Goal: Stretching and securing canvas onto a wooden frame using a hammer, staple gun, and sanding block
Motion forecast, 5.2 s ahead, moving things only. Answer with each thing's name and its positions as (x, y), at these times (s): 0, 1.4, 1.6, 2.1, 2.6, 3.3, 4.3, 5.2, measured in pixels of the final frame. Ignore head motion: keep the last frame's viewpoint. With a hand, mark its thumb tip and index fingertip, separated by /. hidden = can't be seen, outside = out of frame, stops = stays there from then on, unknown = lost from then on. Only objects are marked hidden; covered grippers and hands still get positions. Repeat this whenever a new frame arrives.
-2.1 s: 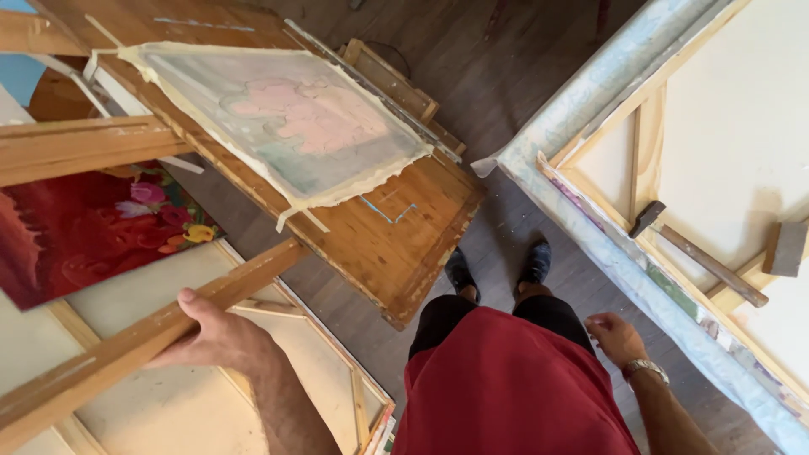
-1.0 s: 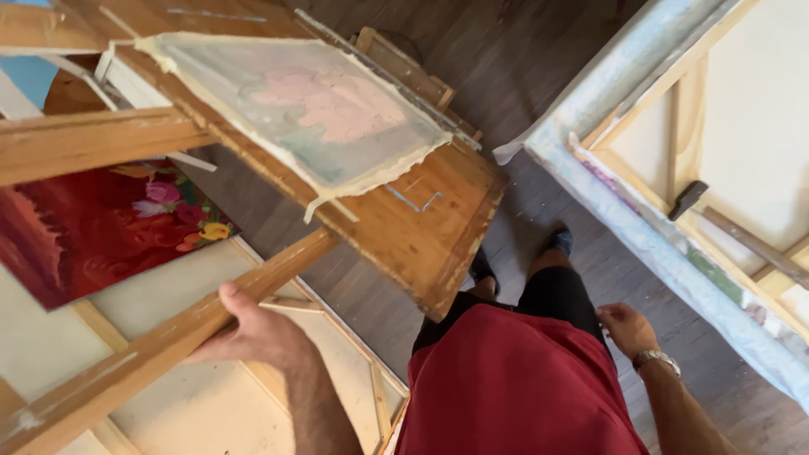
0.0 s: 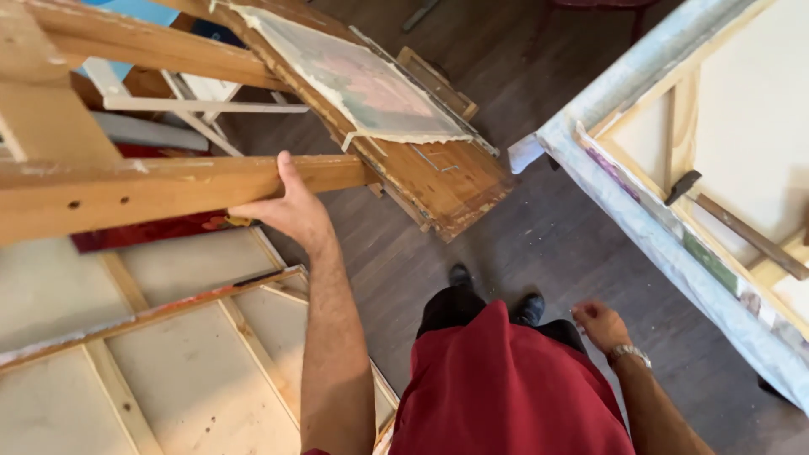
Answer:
wooden easel with board and taped painting: (335, 114) (302, 115) (283, 114) (276, 111) (370, 172) stops
large canvas on wooden stretcher frame: (740, 158) (740, 158) (740, 158) (740, 158) (740, 158) (725, 147) (718, 158) (739, 163)
left hand: (289, 161)/(229, 200) (169, 191)/(117, 229) (139, 191)/(84, 221) (105, 179)/(96, 189) (245, 70)/(250, 83) (594, 114)/(582, 129) (595, 135)/(580, 151) (591, 148)/(599, 142)
right hand: (569, 312)/(576, 314) (545, 323)/(542, 327) (556, 344)/(551, 342) (560, 313)/(559, 319) (611, 214)/(612, 217) (647, 75)/(648, 71) (641, 78)/(643, 73) (608, 128)/(624, 140)

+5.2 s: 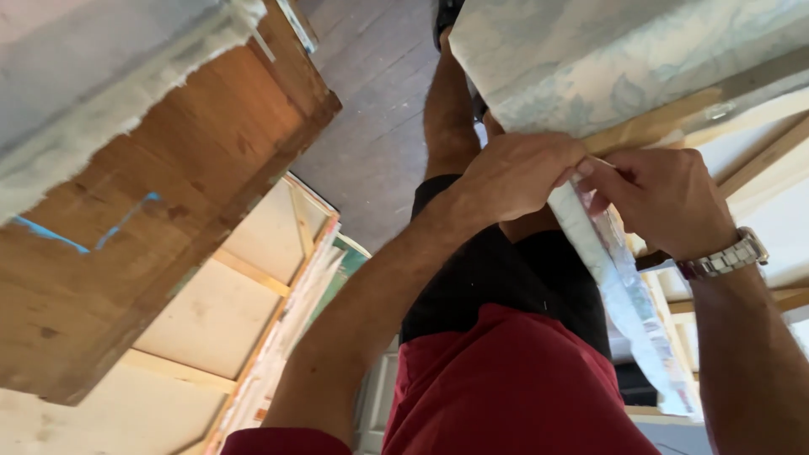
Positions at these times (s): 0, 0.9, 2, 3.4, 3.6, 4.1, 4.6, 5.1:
large canvas on wooden stretcher frame: (752, 215) (773, 216) (709, 216) (734, 212) (733, 213) (719, 196) (709, 177) (682, 176)
left hand: (541, 172)/(554, 183) (570, 184)/(570, 158) (570, 164)/(566, 170) (564, 162)/(570, 154) (567, 164)/(569, 151) (571, 154)/(560, 156) (579, 151)/(559, 162) (566, 157)/(553, 160)
right hand: (584, 161)/(593, 203) (591, 166)/(606, 213) (602, 202)/(601, 199) (584, 145)/(609, 215) (587, 143)/(612, 216) (585, 147)/(608, 214) (580, 140)/(601, 201) (588, 204)/(576, 242)

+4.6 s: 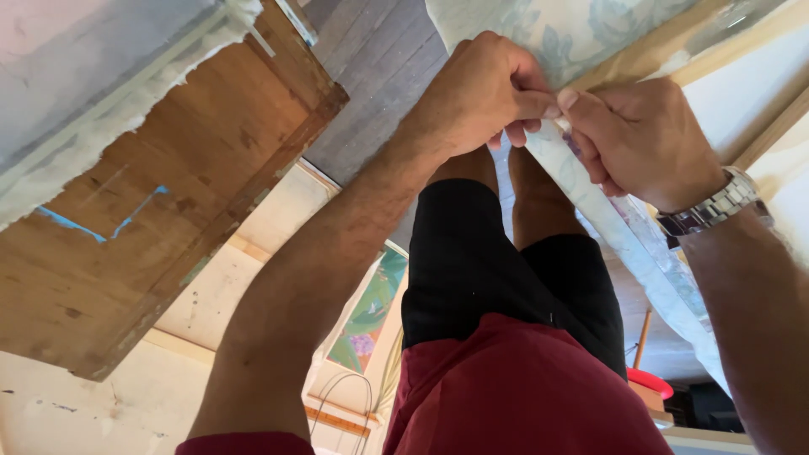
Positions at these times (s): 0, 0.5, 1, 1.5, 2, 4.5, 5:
large canvas on wooden stretcher frame: (758, 126) (739, 127) (734, 135) (776, 134) (755, 125) outside outside
left hand: (567, 104)/(543, 120) (557, 115)/(543, 121) (565, 117)/(536, 115) (580, 118)/(561, 111) (563, 118)/(559, 98) (520, 117)/(553, 100) (562, 106)/(586, 100)
right hand: (568, 91)/(599, 163) (592, 171)/(587, 220) (581, 166)/(579, 213) (604, 97)/(603, 174) (596, 99)/(599, 180) unknown

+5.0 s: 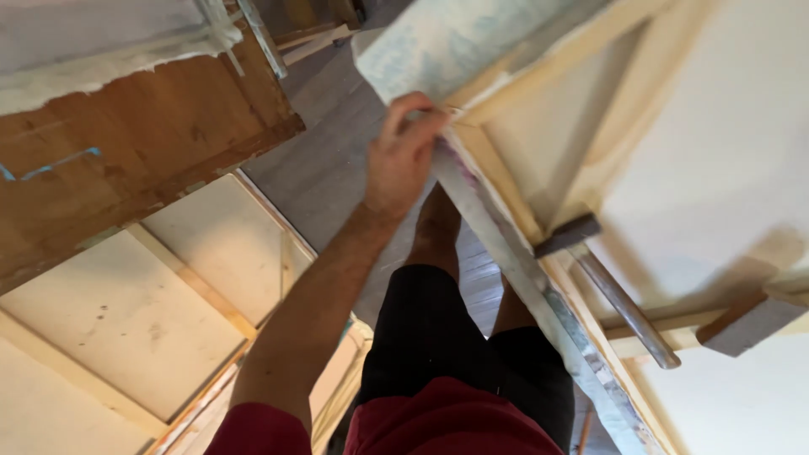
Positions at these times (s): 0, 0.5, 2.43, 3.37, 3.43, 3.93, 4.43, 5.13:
orange and metal staple gun: hidden hidden (584, 171) (482, 176) (480, 176) (475, 175) (464, 165) (437, 255)
left hand: (436, 122)/(449, 117) (430, 124)/(440, 121) (443, 146)/(443, 130) (439, 121)/(437, 119) (439, 123)/(439, 118) (441, 127)/(441, 117) (440, 132)/(440, 121) (423, 122)/(425, 98)

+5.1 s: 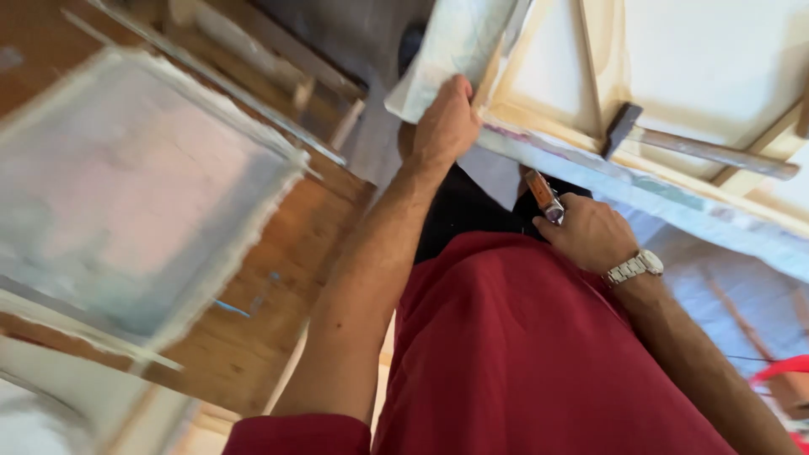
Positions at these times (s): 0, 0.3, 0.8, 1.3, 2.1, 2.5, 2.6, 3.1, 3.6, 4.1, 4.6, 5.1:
orange and metal staple gun: (545, 197) (478, 172) (467, 153) (465, 155) (486, 261) (499, 272) (506, 271) (548, 271) (541, 264) (511, 249) (519, 232) (463, 145)
left hand: (477, 117)/(469, 101) (376, 119)/(372, 98) (276, 126)/(274, 117) (282, 114)/(280, 106) (454, 137)/(439, 123) (467, 135)/(450, 130) (465, 131)/(448, 129) (481, 119)/(460, 127) (485, 120)/(460, 131) (508, 72)/(482, 71) (419, 75)/(387, 90) (307, 116)/(297, 112)
right hand: (536, 221)/(564, 225) (461, 193)/(479, 193) (449, 166)/(459, 175) (450, 168)/(460, 184) (465, 266)/(474, 285) (482, 278)/(487, 297) (489, 278)/(496, 295) (533, 286)/(536, 300) (520, 276)/(537, 287) (496, 261)/(509, 276) (496, 242)/(506, 265) (414, 157)/(438, 154)

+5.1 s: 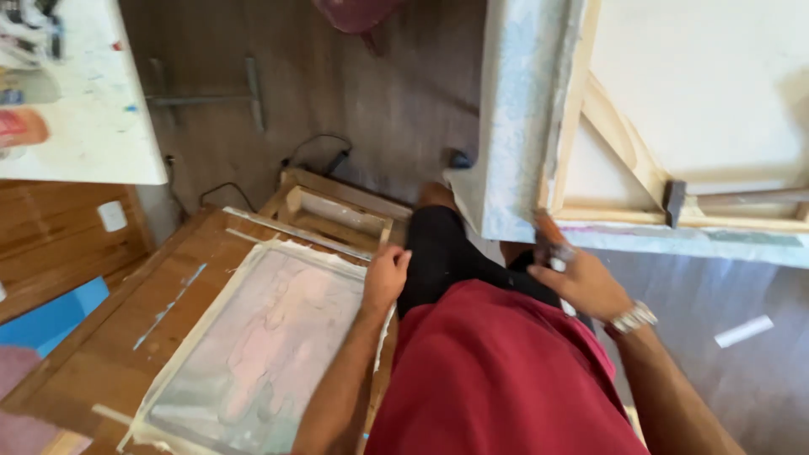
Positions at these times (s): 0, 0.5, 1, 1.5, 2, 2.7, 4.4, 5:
large canvas on wooden stretcher frame: (695, 95) (695, 95) (695, 95) (695, 95) hidden hidden (656, 17) outside
hammer with wooden handle: (733, 198) (733, 198) (706, 194) (670, 147) outside outside outside hidden
orange and metal staple gun: (551, 243) (377, 126) (318, 117) (336, 61) outside outside (517, 69) hidden
gray sanding block: outside outside hidden hidden hidden hidden hidden (400, 160)
left hand: (414, 250)/(404, 248) (391, 148)/(394, 137) (322, 139)/(324, 139) (351, 94)/(350, 96) (283, 17)/outside (317, 12)/outside (523, 176)/(552, 164) (508, 185)/(553, 185)
right hand: (517, 263)/(531, 254) (521, 199)/(540, 175) (637, 200)/(670, 197) (622, 175)/(644, 158) (342, 1)/(343, 4) (379, 43)/(381, 40) unknown

